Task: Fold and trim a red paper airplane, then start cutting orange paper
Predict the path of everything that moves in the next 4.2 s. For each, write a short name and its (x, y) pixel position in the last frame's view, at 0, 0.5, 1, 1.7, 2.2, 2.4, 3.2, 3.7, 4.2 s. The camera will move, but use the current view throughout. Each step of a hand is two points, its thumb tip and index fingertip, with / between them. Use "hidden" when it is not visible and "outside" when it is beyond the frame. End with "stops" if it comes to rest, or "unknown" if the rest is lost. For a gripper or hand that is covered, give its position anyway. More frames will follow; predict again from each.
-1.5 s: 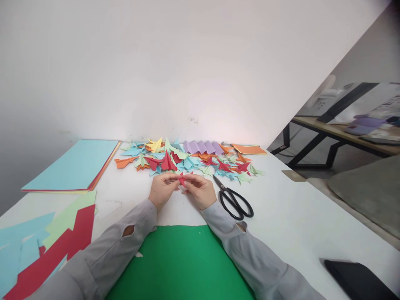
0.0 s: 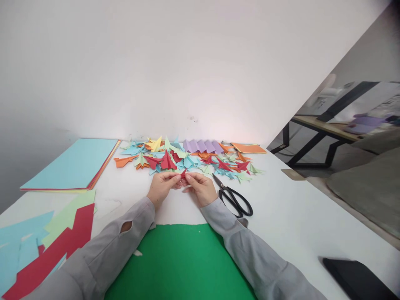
small folded red paper airplane: (183, 177) (185, 180) (177, 176) (184, 179) (183, 179) (183, 179) (185, 180) (181, 185) (181, 186)
left hand: (183, 176)/(182, 176) (185, 178)/(180, 181) (177, 174)/(171, 168) (187, 181)/(185, 180) (186, 181)/(182, 178) (186, 181)/(182, 178) (185, 181)/(184, 177) (182, 182)/(183, 180) (184, 183)/(182, 182)
right hand: (185, 176)/(184, 175) (187, 177)/(186, 170) (190, 172)/(188, 173) (185, 178)/(186, 177) (182, 182)/(185, 179) (182, 182)/(185, 180) (185, 181)/(188, 177) (184, 183)/(184, 180) (183, 185)/(183, 182)

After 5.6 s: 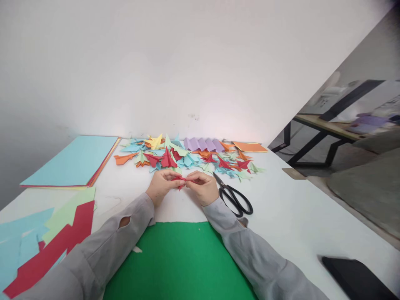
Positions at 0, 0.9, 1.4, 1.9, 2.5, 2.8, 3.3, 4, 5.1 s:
left hand: (187, 183)/(182, 177) (184, 179)/(181, 175) (184, 177)/(183, 176) (185, 177)/(183, 180) (184, 176)/(183, 180) (181, 170)/(185, 178) (184, 176)/(184, 179) (187, 177)/(185, 185) (184, 179)/(181, 180)

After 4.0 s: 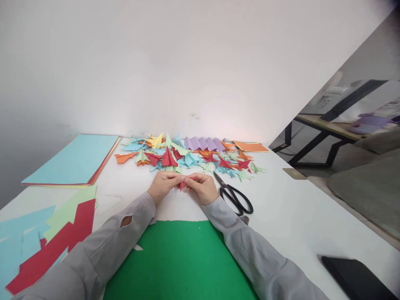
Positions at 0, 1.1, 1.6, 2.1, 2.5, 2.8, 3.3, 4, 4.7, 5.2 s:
right hand: (183, 179)/(183, 180) (186, 176)/(185, 178) (186, 175)/(188, 177) (186, 177)/(188, 178) (184, 178)/(186, 178) (185, 177)/(186, 178) (185, 177)/(187, 179) (186, 174)/(184, 181) (185, 175)/(185, 182) (187, 172)/(187, 179)

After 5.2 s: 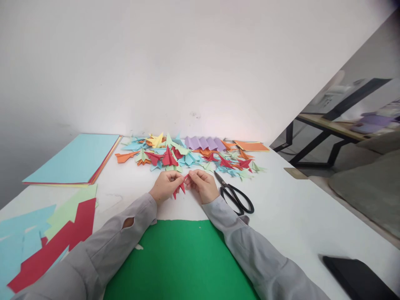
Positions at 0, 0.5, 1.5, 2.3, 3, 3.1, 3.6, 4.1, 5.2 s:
small folded red paper airplane: (181, 185) (181, 187) (185, 180) (184, 182) (183, 182) (183, 182) (184, 180) (186, 180) (181, 175)
left hand: (186, 178)/(183, 184) (187, 180)/(185, 184) (189, 179)/(186, 181) (189, 180)/(184, 180) (188, 178)/(185, 177) (187, 179)/(185, 177) (187, 177)/(183, 178) (188, 178)/(185, 179) (182, 172)/(180, 170)

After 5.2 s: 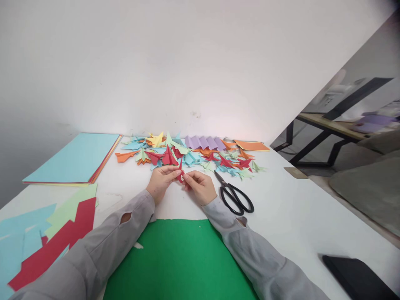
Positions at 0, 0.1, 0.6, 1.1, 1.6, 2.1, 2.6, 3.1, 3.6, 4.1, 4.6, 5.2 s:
small folded red paper airplane: (181, 174) (181, 175) (181, 178) (181, 181) (180, 183) (179, 185) (178, 185) (178, 183) (184, 179) (181, 176) stops
left hand: (182, 171)/(179, 169) (182, 172)/(179, 169) (186, 175)/(179, 177) (186, 173)/(181, 178) (186, 174)/(179, 179) (185, 172)/(176, 180) (180, 167)/(176, 176) (178, 164)/(177, 173) (188, 181)/(183, 176) (184, 173)/(180, 175) (186, 175)/(182, 177) (185, 174)/(181, 174)
right hand: (183, 175)/(183, 180) (184, 173)/(185, 180) (184, 175)/(186, 184) (181, 178)/(186, 185) (180, 179)/(183, 185) (179, 181)/(181, 187) (176, 186)/(181, 191) (177, 183)/(182, 187) (185, 175)/(188, 182) (182, 176)/(184, 184) (180, 180)/(184, 188) (182, 178)/(186, 181)

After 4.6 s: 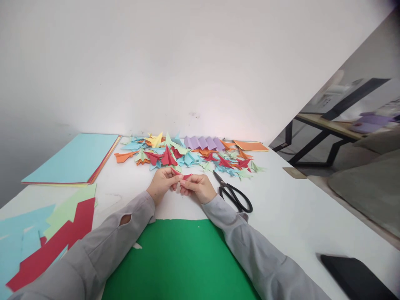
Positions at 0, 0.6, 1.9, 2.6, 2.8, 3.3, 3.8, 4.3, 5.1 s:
small folded red paper airplane: (182, 177) (181, 174) (182, 180) (185, 180) (183, 181) (185, 177) (176, 172) (174, 171) (177, 172)
right hand: (179, 180)/(183, 189) (181, 179)/(186, 181) (183, 176)/(186, 179) (188, 172)/(186, 178) (182, 177)/(186, 181) (191, 167)/(188, 176) (185, 175)/(185, 176) (188, 172)/(189, 169) (191, 170)/(192, 173)

